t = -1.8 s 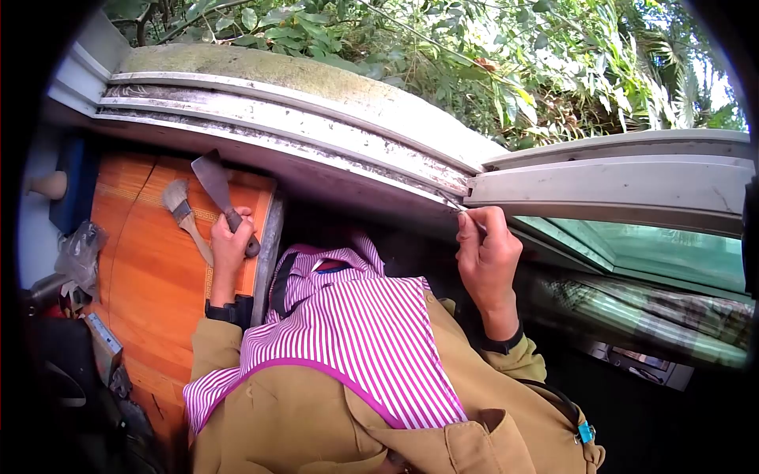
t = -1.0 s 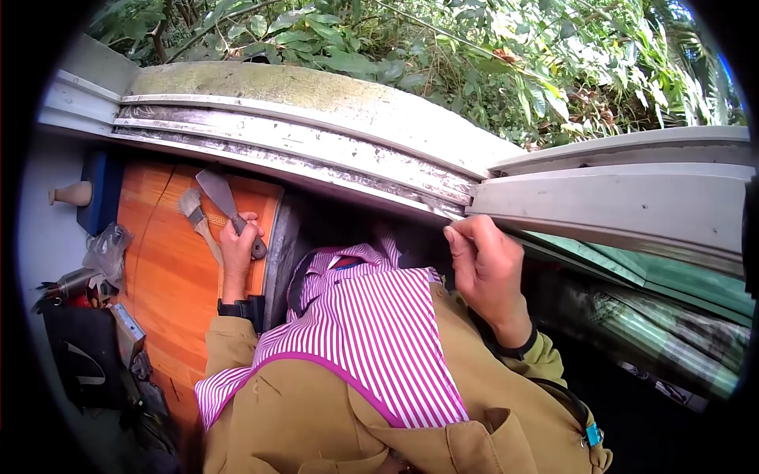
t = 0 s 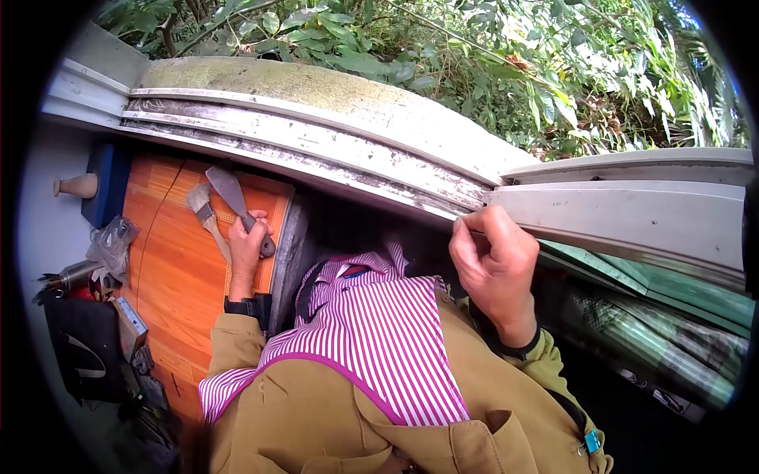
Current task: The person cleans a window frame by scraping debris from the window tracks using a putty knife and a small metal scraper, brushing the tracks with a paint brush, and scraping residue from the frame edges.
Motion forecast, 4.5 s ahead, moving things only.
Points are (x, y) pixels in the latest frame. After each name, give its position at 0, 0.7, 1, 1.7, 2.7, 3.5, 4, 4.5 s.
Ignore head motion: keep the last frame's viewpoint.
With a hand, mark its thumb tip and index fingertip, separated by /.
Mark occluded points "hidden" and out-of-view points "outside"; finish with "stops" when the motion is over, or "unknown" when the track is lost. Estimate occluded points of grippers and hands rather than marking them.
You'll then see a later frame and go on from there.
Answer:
small spoon-like metal scraper: (463, 220) (429, 215) (435, 216) (366, 183) (346, 177) (438, 218) (450, 200) (431, 200)
right hand: (463, 224)/(470, 232) (429, 214)/(437, 218) (435, 217)/(443, 225) (387, 197)/(395, 201) (368, 192)/(377, 197) (432, 212)/(440, 218) (429, 193)/(438, 197) (413, 194)/(417, 195)

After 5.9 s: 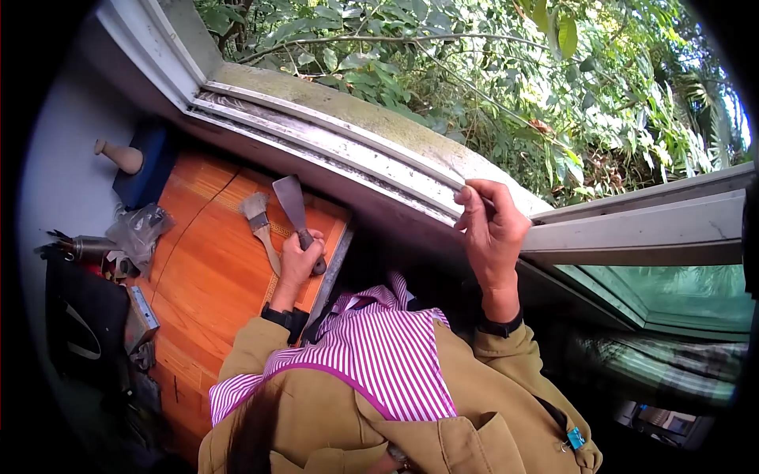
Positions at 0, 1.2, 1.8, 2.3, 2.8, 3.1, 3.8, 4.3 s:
putty knife with dark handle: (299, 223) (316, 252) (318, 249) (318, 250) (320, 251) (321, 252) (324, 259) (324, 268)
small spoon-like metal scraper: (474, 196) (543, 215) (489, 202) (506, 215) (522, 228) (494, 230) (530, 225) (526, 200)
left hand: (319, 242)/(319, 238) (328, 275)/(329, 271) (329, 275)/(328, 270) (329, 275)/(327, 270) (329, 275)/(328, 270) (330, 277)/(329, 271) (329, 279)/(330, 273) (332, 286)/(332, 273)
right hand: (464, 191)/(471, 189) (534, 212)/(536, 217) (505, 187)/(506, 195) (526, 198)/(527, 206) (518, 221)/(520, 223) (498, 241)/(492, 235) (533, 226)/(536, 223) (527, 198)/(529, 198)

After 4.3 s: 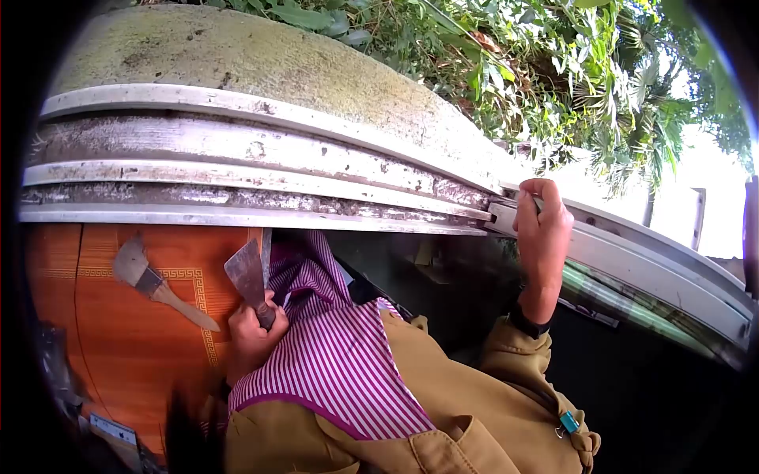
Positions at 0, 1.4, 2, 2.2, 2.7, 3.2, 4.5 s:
putty knife with dark handle: (255, 292) (258, 295) (253, 288) (251, 287) (245, 281) (271, 397) (483, 295)
small spoon-like metal scraper: (525, 196) hidden (514, 208) (509, 214) (511, 223) (400, 324) (311, 321)
left hand: (278, 311)/(268, 294) (277, 308)/(268, 291) (276, 306)/(268, 293) (275, 309)/(268, 297) (273, 306)/(266, 295) (335, 402)/(319, 379) (316, 339)/(303, 345)
right hand: (527, 194)/(528, 193) (495, 167)/(489, 169) (529, 204)/(518, 200) (525, 211)/(514, 211) (522, 219)/(513, 218) (406, 352)/(397, 353) (483, 305)/(495, 298)

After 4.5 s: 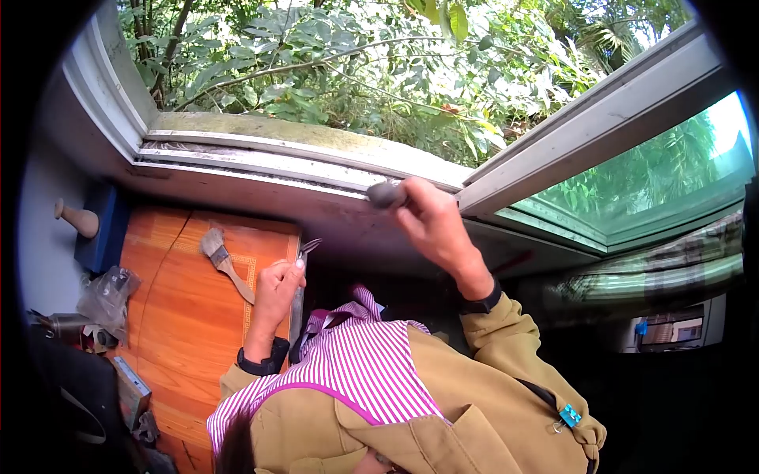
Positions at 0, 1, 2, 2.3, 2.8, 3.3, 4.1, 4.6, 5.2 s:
putty knife with dark handle: (384, 196) (209, 346) (233, 322) stops
small spoon-like metal scraper: (302, 255) (189, 312) (229, 292) stops
paint brush with wooden handle: (224, 263) (225, 261) (416, 164) (429, 134) (436, 159) (430, 161) (287, 137) (410, 126) (454, 157)
left hand: (302, 265)/(299, 285) (190, 330)/(209, 337) (224, 300)/(233, 315) stops
right hand: (397, 212)/(400, 201) (241, 291)/(234, 289) (398, 154)/(408, 158) (409, 119)/(417, 130) (425, 140)/(431, 149) (415, 147)/(422, 149) (270, 135)/(279, 136) (387, 104)/(400, 117) (433, 142)/(447, 153)

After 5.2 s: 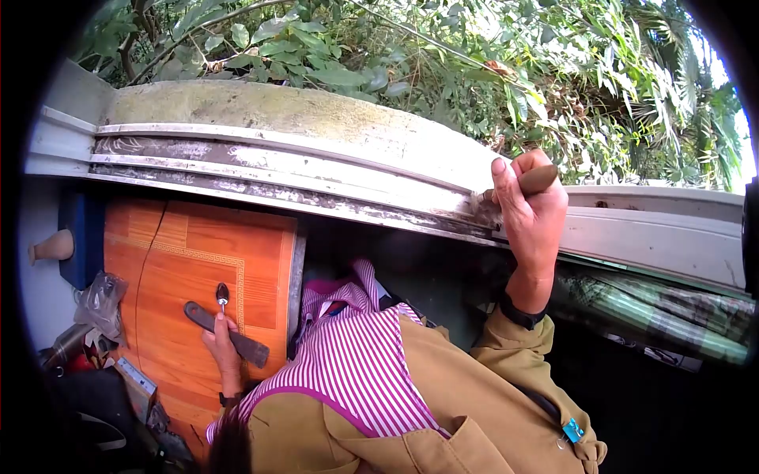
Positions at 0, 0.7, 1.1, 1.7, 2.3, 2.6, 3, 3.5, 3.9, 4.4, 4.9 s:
paint brush with wooden handle: (517, 187) (505, 184) (506, 173) (501, 202) (505, 187) (497, 209) (527, 225) (414, 187) (453, 176) (365, 135) (250, 129)
right hand: (495, 162)/(509, 182) (467, 157)/(488, 172) (475, 155)/(489, 163) (470, 181)/(491, 195) (488, 159)/(507, 186) (482, 168)/(485, 195) (506, 194)/(513, 220) (388, 152)/(416, 184) (419, 179)/(431, 182) (317, 105)/(340, 129) (209, 118)/(248, 135)

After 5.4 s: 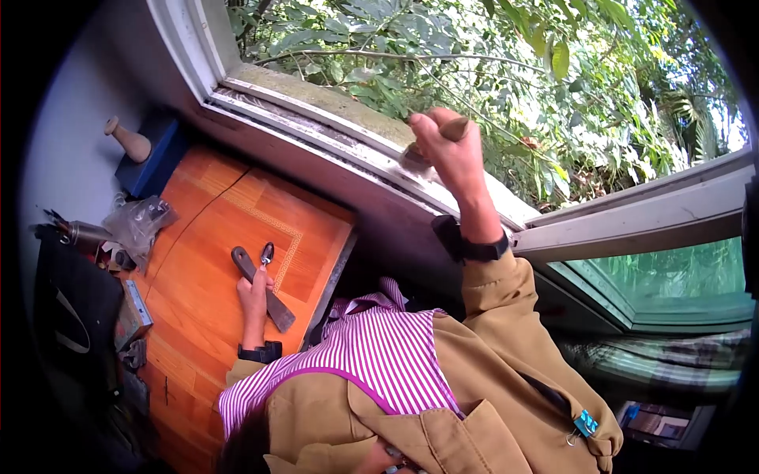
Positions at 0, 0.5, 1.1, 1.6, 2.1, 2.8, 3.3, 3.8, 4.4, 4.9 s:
paint brush with wooden handle: (434, 142) (498, 196) (415, 167) (289, 100) (515, 197) (492, 214) (403, 136) (518, 200) (442, 188) (388, 150)
right hand: (419, 121)/(433, 147) (479, 197)/(500, 207) (396, 165)/(406, 173) (282, 102)/(295, 107) (512, 175)/(519, 204) (473, 204)/(488, 217) (387, 111)/(397, 137) (507, 172)/(514, 201) (421, 175)/(436, 189) (400, 115)/(396, 131)

